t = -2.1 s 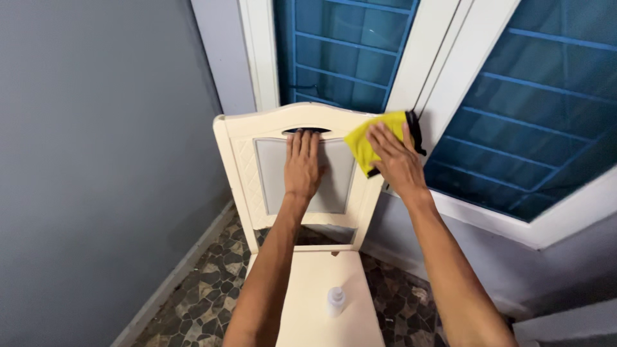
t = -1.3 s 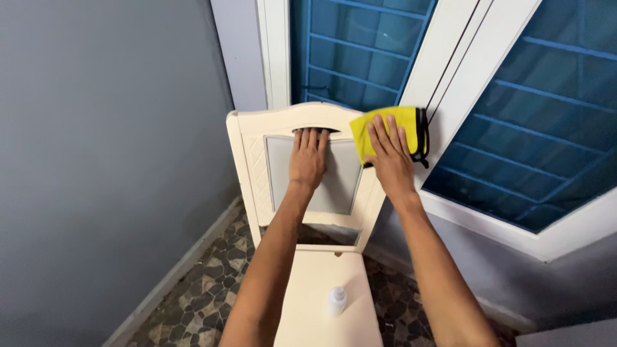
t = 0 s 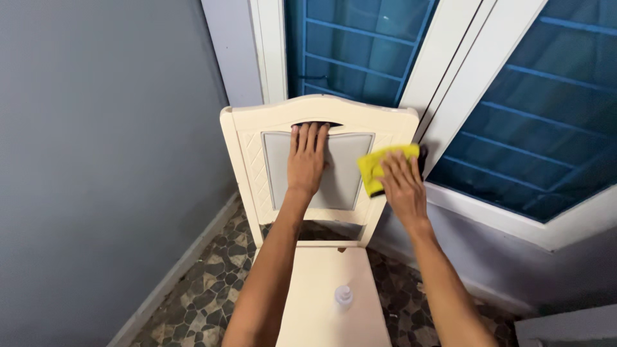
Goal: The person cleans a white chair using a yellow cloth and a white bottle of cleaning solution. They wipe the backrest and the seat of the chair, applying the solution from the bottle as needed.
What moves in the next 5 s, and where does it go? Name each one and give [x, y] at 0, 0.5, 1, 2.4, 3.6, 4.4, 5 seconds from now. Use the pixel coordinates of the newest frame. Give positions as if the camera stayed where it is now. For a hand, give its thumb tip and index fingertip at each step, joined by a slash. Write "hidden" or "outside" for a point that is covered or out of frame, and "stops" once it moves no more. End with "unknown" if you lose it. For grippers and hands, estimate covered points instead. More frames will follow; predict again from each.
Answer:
yellow cloth with black trim: [389, 168] [397, 180] [393, 196] [380, 191] [374, 192] [370, 225] [371, 224]
left hand: [327, 165]/[323, 123] [326, 163]/[322, 125] [325, 165]/[319, 137] [316, 209]/[316, 183] [312, 220]/[321, 188] stops
right hand: [381, 179]/[384, 162] [399, 192]/[384, 179] [398, 206]/[381, 195] [376, 200]/[373, 194] [375, 196]/[371, 195] [365, 228]/[361, 225] [368, 226]/[367, 227]

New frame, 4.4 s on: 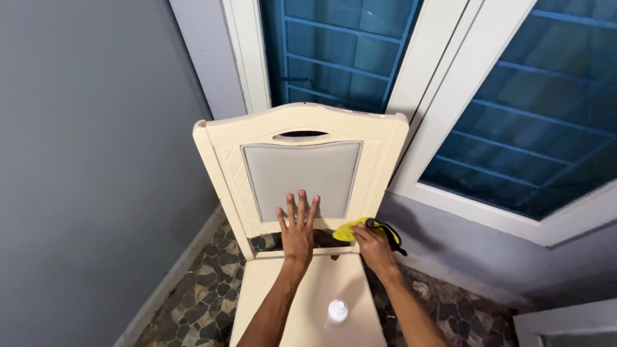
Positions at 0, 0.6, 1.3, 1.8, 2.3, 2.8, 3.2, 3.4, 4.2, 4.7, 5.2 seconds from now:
yellow cloth with black trim: [364, 231] [366, 231] [336, 259] [347, 264] [354, 277] [362, 293] [376, 328] [377, 328] outside [315, 337] [263, 322]
white plastic bottle: [337, 311] [337, 311] [337, 311] [337, 311] [337, 311] [337, 311] [337, 311] [337, 311] [337, 311] [337, 311] [351, 302]
left hand: [300, 228]/[315, 195] [300, 230]/[313, 196] [292, 281]/[287, 261] [290, 285]/[285, 264] [293, 301]/[284, 276] [292, 325]/[282, 300] [296, 331]/[285, 307] [301, 335]/[292, 310] [301, 333]/[297, 342] [303, 346]/[301, 319] [282, 326]/[282, 303]
right hand: [359, 235]/[355, 232] [363, 233]/[361, 234] [331, 261]/[329, 254] [343, 271]/[335, 258] [345, 285]/[342, 271] [357, 304]/[350, 288] [362, 330]/[364, 310] [366, 332]/[371, 314] outside/[327, 340] [339, 332]/[362, 319] [338, 305]/[355, 289]

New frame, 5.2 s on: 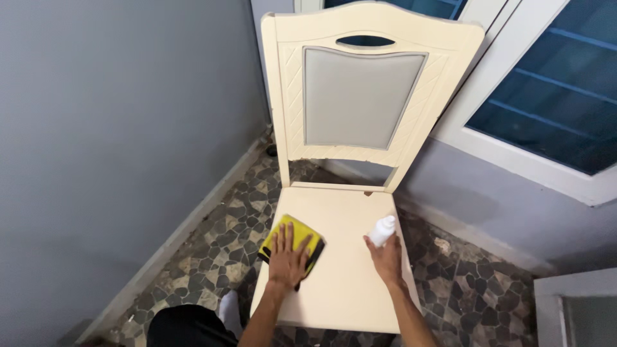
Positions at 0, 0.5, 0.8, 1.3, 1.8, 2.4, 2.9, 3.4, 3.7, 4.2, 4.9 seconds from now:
yellow cloth with black trim: [291, 246] [304, 217] [342, 213] [300, 201] [318, 202] [298, 226] [353, 247] [364, 208] [330, 202] [343, 258] [346, 264]
white plastic bottle: [382, 231] [390, 234] [388, 234] [387, 215] [388, 213] [389, 233] [400, 234] [406, 230] [404, 231] [393, 237] [394, 246]
left hand: [310, 251]/[310, 233] [322, 221]/[314, 202] [359, 219]/[354, 199] [317, 198]/[308, 185] [331, 203]/[326, 187] [316, 230]/[305, 210] [372, 261]/[369, 236] [386, 222]/[386, 196] [351, 206]/[343, 184] [360, 273]/[362, 244] [373, 281]/[369, 248]
right hand: [363, 240]/[380, 229] [370, 241]/[395, 235] [368, 243]/[394, 236] [368, 225]/[392, 218] [370, 224]/[396, 216] [368, 238]/[393, 226] [378, 236]/[394, 232] [382, 237]/[402, 232] [382, 236]/[406, 230] [375, 240]/[402, 228] [374, 249]/[400, 243]

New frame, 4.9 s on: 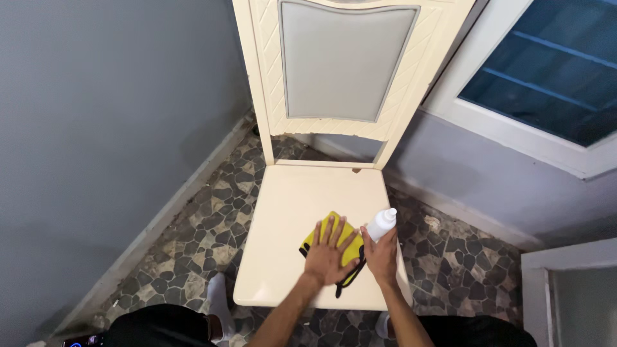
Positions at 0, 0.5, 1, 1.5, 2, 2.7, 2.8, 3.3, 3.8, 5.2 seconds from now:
yellow cloth with black trim: [333, 245] [282, 233] [285, 227] [320, 237] [286, 235] [299, 241] [280, 234] [328, 244] [289, 249] [276, 228]
left hand: [359, 261]/[356, 229] [306, 230]/[290, 207] [311, 226]/[295, 202] [344, 239]/[328, 214] [309, 237]/[294, 213] [320, 250]/[310, 225] [308, 236]/[296, 208] [352, 258]/[345, 229] [315, 255]/[301, 230] [296, 220]/[284, 198]

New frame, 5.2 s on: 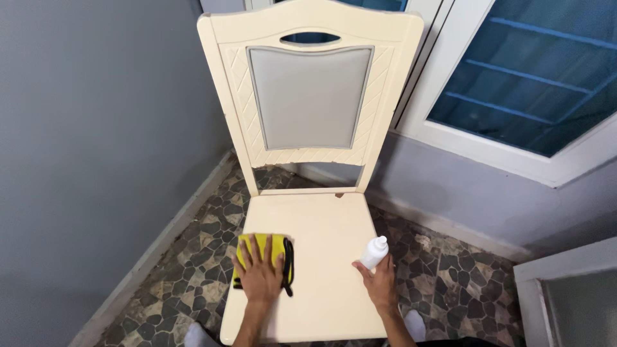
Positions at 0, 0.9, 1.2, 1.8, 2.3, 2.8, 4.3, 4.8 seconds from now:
yellow cloth with black trim: [263, 261] [315, 275] [281, 254] [282, 265] [291, 289] [309, 250] [276, 260] [306, 237]
left hand: [282, 251]/[269, 230] [338, 274]/[324, 251] [302, 252]/[288, 231] [305, 265]/[293, 241] [319, 292]/[313, 262] [336, 256]/[329, 233] [303, 254]/[294, 233] [332, 237]/[326, 218]
right hand: [353, 263]/[380, 247] [357, 260]/[382, 243] [357, 261]/[381, 244] [359, 260]/[383, 243] [358, 261]/[381, 248] [361, 260]/[383, 252] stops

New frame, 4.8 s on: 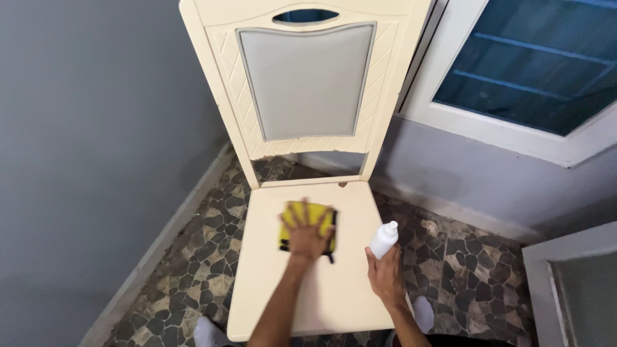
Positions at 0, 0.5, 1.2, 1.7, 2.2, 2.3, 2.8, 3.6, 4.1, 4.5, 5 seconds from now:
yellow cloth with black trim: [308, 227] [334, 232] [303, 250] [295, 208] [339, 265] [320, 261] [301, 252] [337, 267] [276, 272] [337, 249] [270, 289]
left hand: [334, 227]/[328, 208] [359, 236]/[357, 215] [331, 249]/[322, 225] [320, 206]/[311, 185] [371, 265]/[361, 234] [347, 265]/[336, 238] [325, 241]/[308, 221] [366, 263]/[355, 235] [302, 258]/[283, 239] [365, 253]/[355, 229] [300, 277]/[282, 254]

